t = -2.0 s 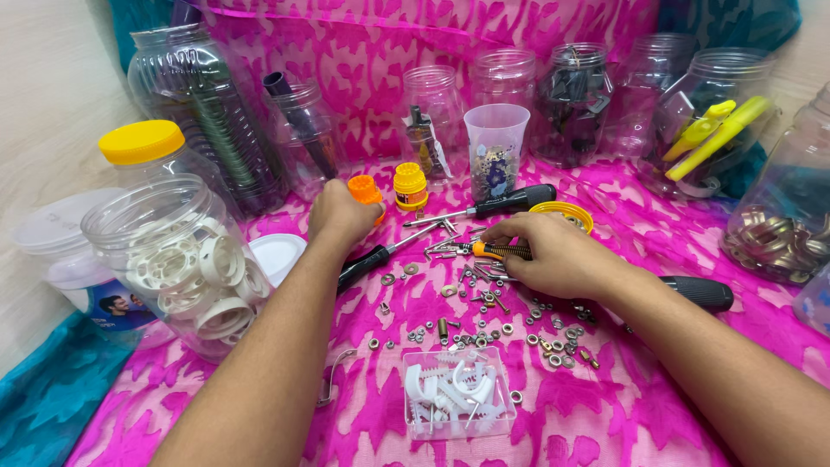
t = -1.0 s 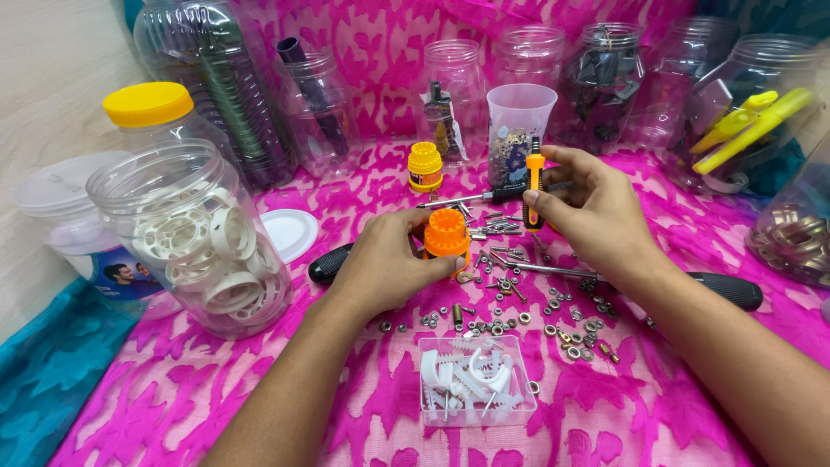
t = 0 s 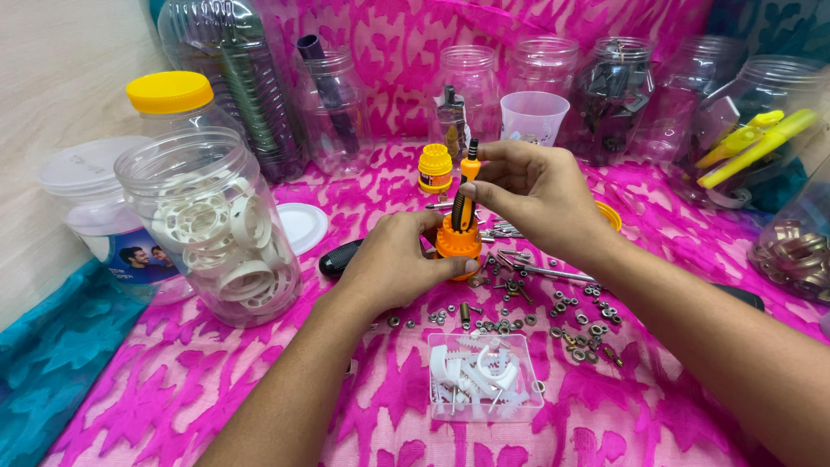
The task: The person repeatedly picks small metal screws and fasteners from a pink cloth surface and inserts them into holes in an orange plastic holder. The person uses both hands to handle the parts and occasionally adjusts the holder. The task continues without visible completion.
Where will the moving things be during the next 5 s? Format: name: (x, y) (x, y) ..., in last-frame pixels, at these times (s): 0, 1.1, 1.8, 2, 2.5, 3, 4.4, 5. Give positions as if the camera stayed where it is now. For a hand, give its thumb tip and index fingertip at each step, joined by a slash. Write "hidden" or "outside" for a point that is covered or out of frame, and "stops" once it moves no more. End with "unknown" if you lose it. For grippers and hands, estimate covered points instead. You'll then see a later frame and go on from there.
orange and black screwdriver handle: (467, 191) (458, 224) (458, 224) (458, 224) (458, 225) (427, 172) (449, 244) (441, 251)
left hand: (470, 267)/(454, 237) (473, 268)/(447, 230) (474, 269)/(449, 226) (473, 268)/(449, 228) (474, 257)/(440, 208) (418, 158)/(420, 151) (464, 220)/(475, 241) (454, 221)/(469, 233)
right hand: (473, 188)/(468, 158) (526, 222)/(516, 207) (529, 250)/(519, 238) (526, 251)/(515, 236) (515, 257)/(504, 238) (524, 214)/(513, 193) (527, 203)/(522, 181) (521, 211)/(512, 189)

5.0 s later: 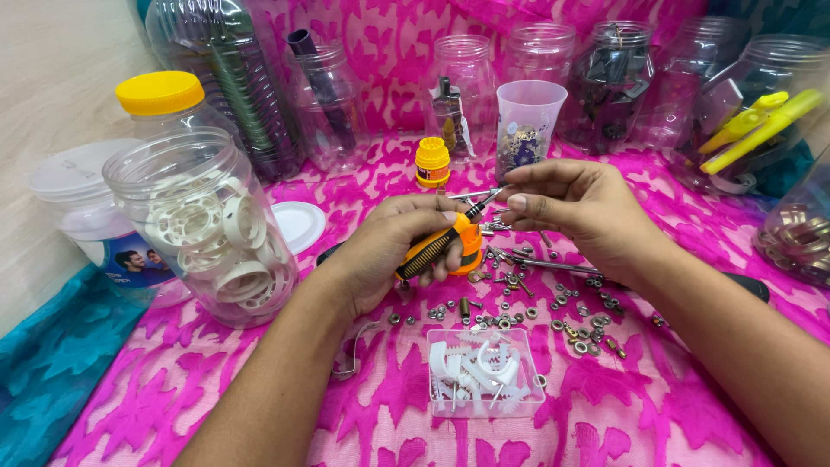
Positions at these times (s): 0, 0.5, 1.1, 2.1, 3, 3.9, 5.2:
orange and black screwdriver handle: (436, 245) (444, 216) (437, 224) (430, 239) (397, 213) (416, 222) (429, 231)
small steel screwdriver bit: (494, 193) (437, 150) (454, 151) (485, 189) (470, 212) hidden hidden
small steel screwdriver bit: hidden hidden hidden hidden hidden (497, 185) (487, 200)
left hand: (448, 214)/(465, 225) (440, 192)/(441, 177) (435, 190)/(446, 182) (449, 213)/(463, 201) (405, 191)/(416, 186) (428, 200)/(442, 190) (448, 218)/(457, 201)
right hand: (517, 202)/(507, 179) (512, 230)/(508, 216) (501, 256)/(496, 241) (500, 191)/(492, 189) (477, 204)/(476, 207) (519, 175)/(510, 162) (500, 207)/(496, 180)

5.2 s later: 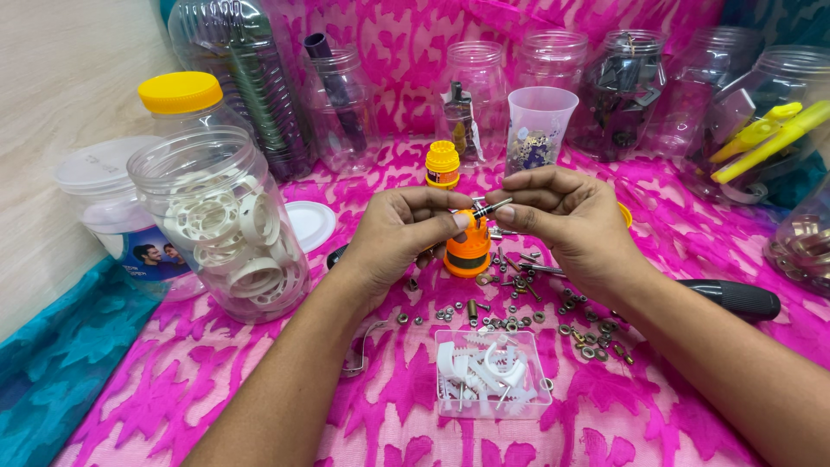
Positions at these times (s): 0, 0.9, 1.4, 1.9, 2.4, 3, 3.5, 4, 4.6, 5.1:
orange and black screwdriver handle: (441, 233) (465, 232) (449, 255) (438, 242) (422, 233) stops
small steel screwdriver bit: (499, 204) (470, 168) (501, 204) (507, 193) (481, 211) stops
left hand: (461, 220)/(469, 205) (469, 219)/(473, 193) (480, 246)/(484, 219) (468, 226)/(474, 211) (442, 199)/(452, 197) stops
right hand: (512, 211)/(508, 184) (509, 212)/(501, 191) (510, 211)/(501, 198) (526, 183)/(518, 186) (498, 214)/(494, 213) (499, 210)/(493, 210) (526, 232)/(519, 222) (509, 246)/(501, 230) (507, 248)/(497, 238) (512, 228)/(512, 223)

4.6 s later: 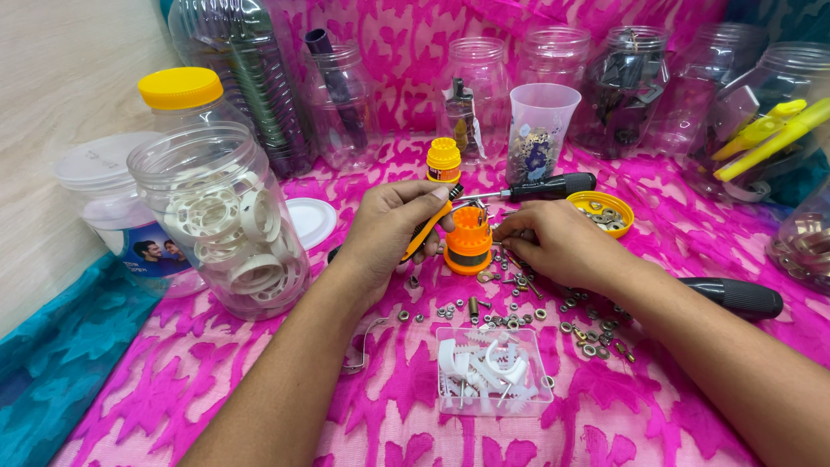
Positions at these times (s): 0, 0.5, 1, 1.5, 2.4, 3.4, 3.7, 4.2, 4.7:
orange and black screwdriver handle: (427, 227) (428, 228) (442, 241) (445, 244) (437, 237) (431, 235) (417, 238) (414, 252) (407, 254)
small steel screwdriver bit: hidden hidden (509, 193) (500, 203) (485, 191) (462, 176) (439, 178) (434, 184) (461, 202)
left hand: (441, 191)/(456, 194) (441, 196)/(455, 195) (464, 214)/(481, 203) (476, 219)/(483, 215) (464, 207)/(470, 210) (442, 199)/(453, 192) (423, 192)/(451, 183) (437, 184)/(458, 203) (461, 211)/(458, 205)
right hand: (508, 246)/(497, 237) (513, 226)/(513, 221) (515, 203)/(505, 193) (516, 209)/(507, 199) (522, 195)/(514, 189) (526, 230)/(517, 217) (521, 223)/(508, 211) (516, 229)/(503, 217) (516, 229)/(504, 217)

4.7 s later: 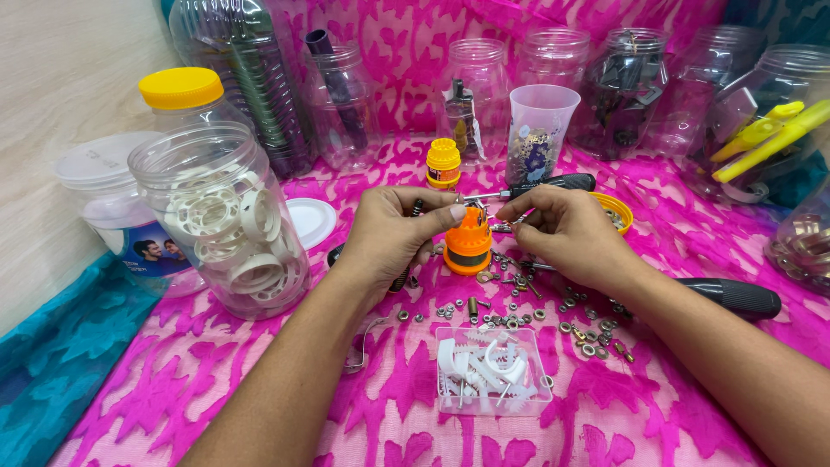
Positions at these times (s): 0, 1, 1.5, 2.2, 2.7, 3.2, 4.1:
small steel screwdriver bit: (524, 217) (502, 201) (477, 204) (468, 218) hidden hidden hidden
left hand: (460, 212)/(457, 206) (463, 215)/(462, 208) (458, 219)/(457, 219) (434, 222)/(449, 204) (432, 222)/(448, 201) (433, 221)/(449, 202) (481, 239)/(463, 198)
right hand: (515, 229)/(503, 217) (511, 210)/(506, 194) (494, 197)/(486, 170) (482, 212)/(470, 175) (531, 204)/(523, 191) (533, 258)/(520, 242) (520, 204)/(512, 187)

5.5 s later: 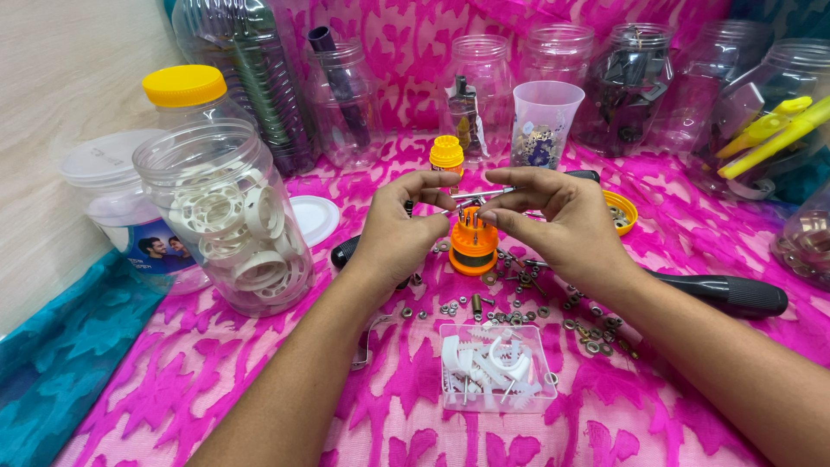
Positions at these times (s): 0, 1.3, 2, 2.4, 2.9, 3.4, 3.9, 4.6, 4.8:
small steel screwdriver bit: hidden hidden (504, 192) (501, 198) (487, 207) (490, 210) hidden hidden hidden
right hand: (493, 215)/(487, 175) (508, 250)/(499, 226) (513, 196)/(513, 180) (515, 194)/(508, 187) (501, 211)/(494, 199) (508, 203)/(494, 191) (535, 219)/(524, 204) (530, 239)/(526, 224) (527, 240)/(528, 227)

